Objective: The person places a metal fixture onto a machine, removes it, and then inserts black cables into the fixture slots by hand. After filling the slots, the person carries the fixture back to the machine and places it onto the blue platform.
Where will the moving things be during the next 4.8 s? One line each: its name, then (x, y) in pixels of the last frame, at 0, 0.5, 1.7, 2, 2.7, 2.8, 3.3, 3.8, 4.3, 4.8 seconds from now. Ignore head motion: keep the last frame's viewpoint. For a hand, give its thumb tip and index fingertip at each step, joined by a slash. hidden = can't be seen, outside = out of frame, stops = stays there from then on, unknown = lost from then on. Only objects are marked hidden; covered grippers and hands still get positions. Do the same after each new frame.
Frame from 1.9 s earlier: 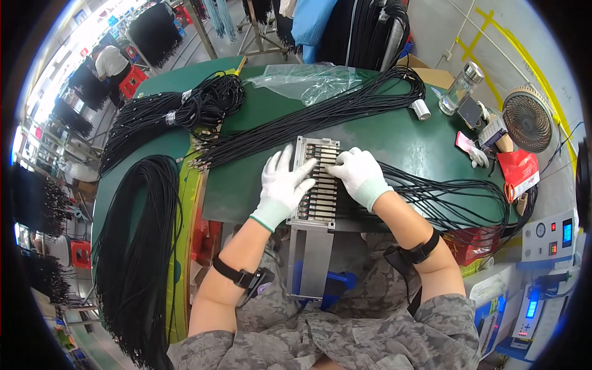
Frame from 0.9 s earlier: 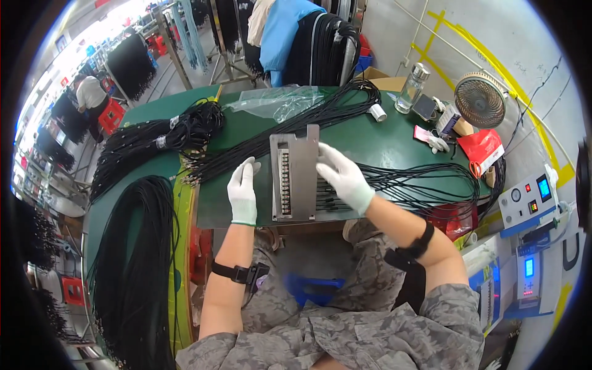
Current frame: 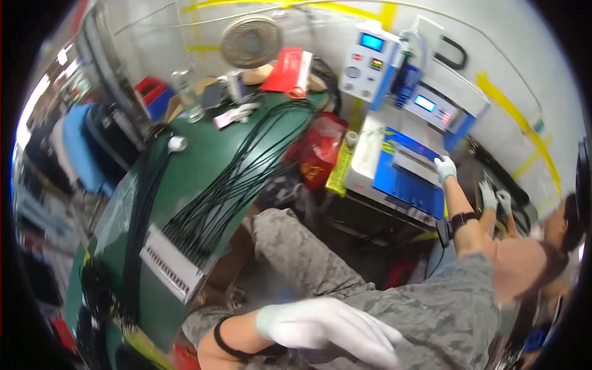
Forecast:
hinged metal fixture: (172, 264) (172, 264) (163, 259) (171, 257) (151, 243) (195, 165) (448, 120) (414, 166) stops
hinged metal fixture: (416, 164) (413, 169) (210, 248) (209, 254) (214, 252) (206, 250) (182, 236) (177, 239) (174, 241) (172, 239)
bunch of black cables: (239, 182) (239, 182) (246, 159) (249, 156) (258, 192) (257, 182) (424, 190) (406, 204) stops
bunch of black cables: (410, 199) (419, 190) (260, 248) (254, 255) (274, 245) (279, 243) (256, 243) (249, 248) stops
left hand: (322, 335)/(377, 345) (226, 284)/(245, 265) (209, 276)/(203, 262) (209, 277)/(200, 263) (213, 285)/(197, 262) (206, 282)/(190, 257) (173, 255)/(172, 244) (168, 257)/(167, 247) (165, 260)/(164, 251) (162, 260)/(163, 252)
right hand: (430, 156)/(431, 155) (429, 167)/(436, 176) (164, 234)/(160, 217) (157, 247)/(158, 230) (189, 195)/(192, 170) (269, 96)/(277, 85) (472, 122)/(463, 122) (435, 162)/(437, 174) (431, 164)/(439, 174) (437, 178)/(440, 179)

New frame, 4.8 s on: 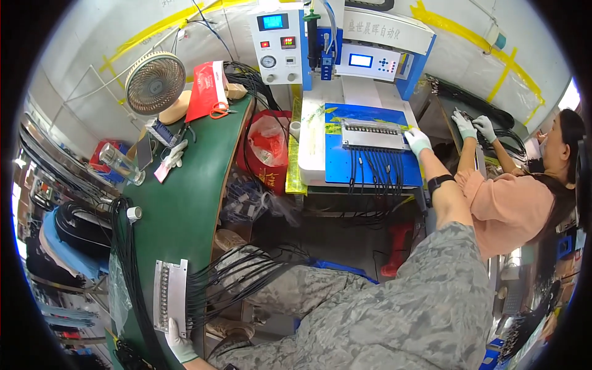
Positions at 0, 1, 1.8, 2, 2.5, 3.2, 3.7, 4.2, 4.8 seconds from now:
hinged metal fixture: (373, 135) (361, 111) hidden hidden hidden hidden hidden hidden hidden
hinged metal fixture: (170, 297) (184, 291) (186, 266) (183, 288) (189, 276) (188, 283) (189, 289) (180, 305) (180, 305)
bunch of black cables: (377, 176) (359, 152) hidden hidden hidden hidden hidden hidden hidden
bunch of black cables: (240, 279) (240, 273) (220, 287) (212, 325) (229, 271) (215, 293) (244, 291) (230, 322) (141, 315)
left hand: (168, 320)/(168, 312) (198, 324)/(183, 320) (194, 319)/(173, 321) (171, 357)/(153, 347) (204, 351)/(177, 354) (209, 333)/(180, 326) (209, 337)/(180, 329) (185, 327)/(188, 306) outside
right hand: (404, 135)/(408, 134) (274, 160)/(277, 162) (163, 255)/(172, 253) (182, 311)/(173, 305) (232, 263)/(225, 261) (207, 296)/(215, 302) (249, 301)/(253, 304) (250, 324)/(244, 320) (118, 237)/(115, 241)

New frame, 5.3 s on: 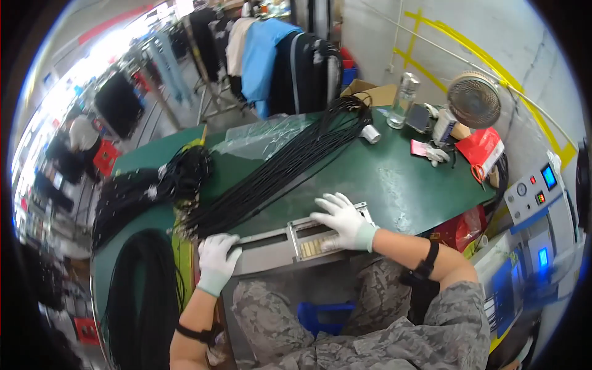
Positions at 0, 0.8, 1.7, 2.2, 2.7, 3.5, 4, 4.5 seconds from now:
hinged metal fixture: (326, 234) (323, 216) stops
bunch of black cables: hidden hidden (138, 263) (140, 263) (140, 263) (99, 300) (171, 334) (124, 322)
left hand: (239, 251)/(236, 240) (152, 255)/(143, 260) (132, 258)/(137, 255) (134, 259)/(138, 255) (137, 258)/(139, 255) (101, 290)/(107, 293) (182, 333)/(153, 326) (122, 355)/(111, 342)
right hand: (323, 241)/(316, 212) (330, 235)/(326, 208) (329, 234)/(326, 209) (329, 234)/(326, 209) (329, 235)/(327, 209) (291, 225)/(278, 219) (150, 306)/(152, 308) (116, 257)/(128, 274)

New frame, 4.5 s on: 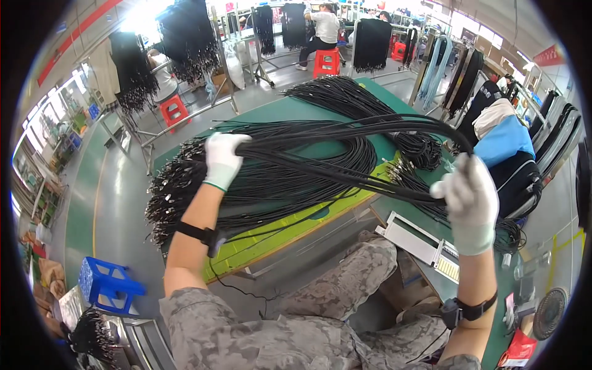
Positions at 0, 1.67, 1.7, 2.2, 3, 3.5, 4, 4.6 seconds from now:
hinged metal fixture: (449, 262) (449, 262) (449, 262) (441, 257) (445, 250) stops
bunch of black cables: (342, 153) (474, 315) (476, 315) (477, 310) (476, 309) (476, 304) stops
left hand: (235, 151)/(246, 136) (445, 252)/(463, 247) (442, 247)/(462, 241) (409, 232)/(407, 219) (416, 245)/(421, 230) (432, 250)/(427, 247) (427, 251)/(423, 251) (421, 242)/(421, 241)
right hand: (479, 157)/(459, 163) (450, 268)/(460, 255) (452, 268)/(460, 258) (460, 269)/(464, 265) (453, 262)/(460, 258) (442, 273)/(445, 272) (439, 274)/(440, 272) (441, 278)/(441, 280)

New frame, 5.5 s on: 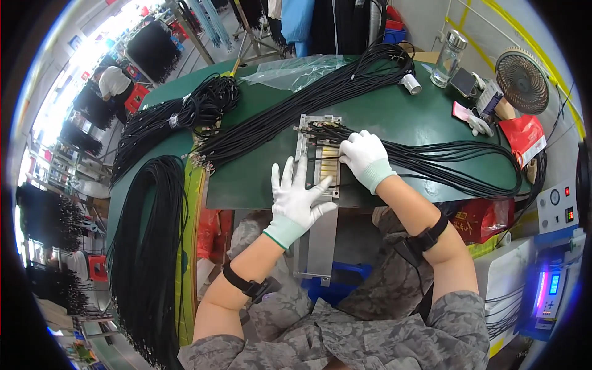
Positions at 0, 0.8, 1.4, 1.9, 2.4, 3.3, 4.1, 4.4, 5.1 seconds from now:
left hand: (335, 205)/(328, 179) (293, 177)/(296, 182) (289, 174)/(289, 174) (286, 172)/(289, 174) (301, 178)/(301, 172) (295, 168)/(292, 169) (294, 170)/(290, 175) (293, 171)/(291, 168) (329, 193)/(327, 172)
right hand: (343, 159)/(345, 153) (342, 178)/(342, 173) (347, 175)/(351, 175) (347, 176)/(351, 173) (347, 178)/(349, 177) (344, 175)/(346, 171) (349, 173)/(351, 168) (348, 171)/(351, 170) (346, 167)/(352, 164)

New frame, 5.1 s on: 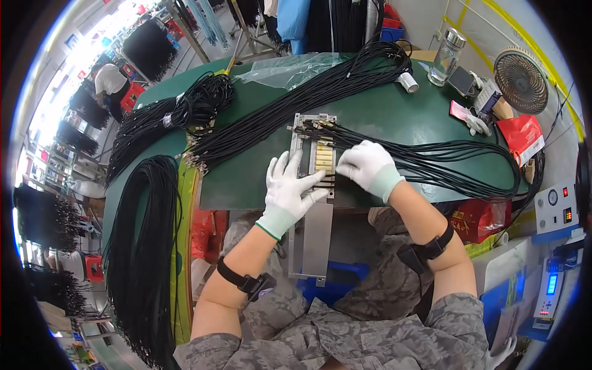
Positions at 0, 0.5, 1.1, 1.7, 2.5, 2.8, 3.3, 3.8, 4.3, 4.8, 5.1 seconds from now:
left hand: (324, 193)/(322, 172) (306, 168)/(301, 167) (291, 165)/(288, 163) (296, 167)/(297, 160) (296, 162)/(290, 160) (290, 161)/(291, 158) (322, 179)/(319, 163) (301, 157)/(294, 158) (288, 155)/(284, 158) (286, 156)/(287, 153) (319, 171)/(316, 153)
right hand: (341, 167)/(347, 163) (338, 169)/(340, 162) (343, 171)/(344, 167) (345, 167)/(346, 167) (339, 165)/(338, 161) (342, 164)/(340, 160) (338, 159)/(339, 152) (348, 154)/(350, 150) (335, 159)/(335, 157) (344, 158)/(347, 159) (339, 160)/(342, 157)

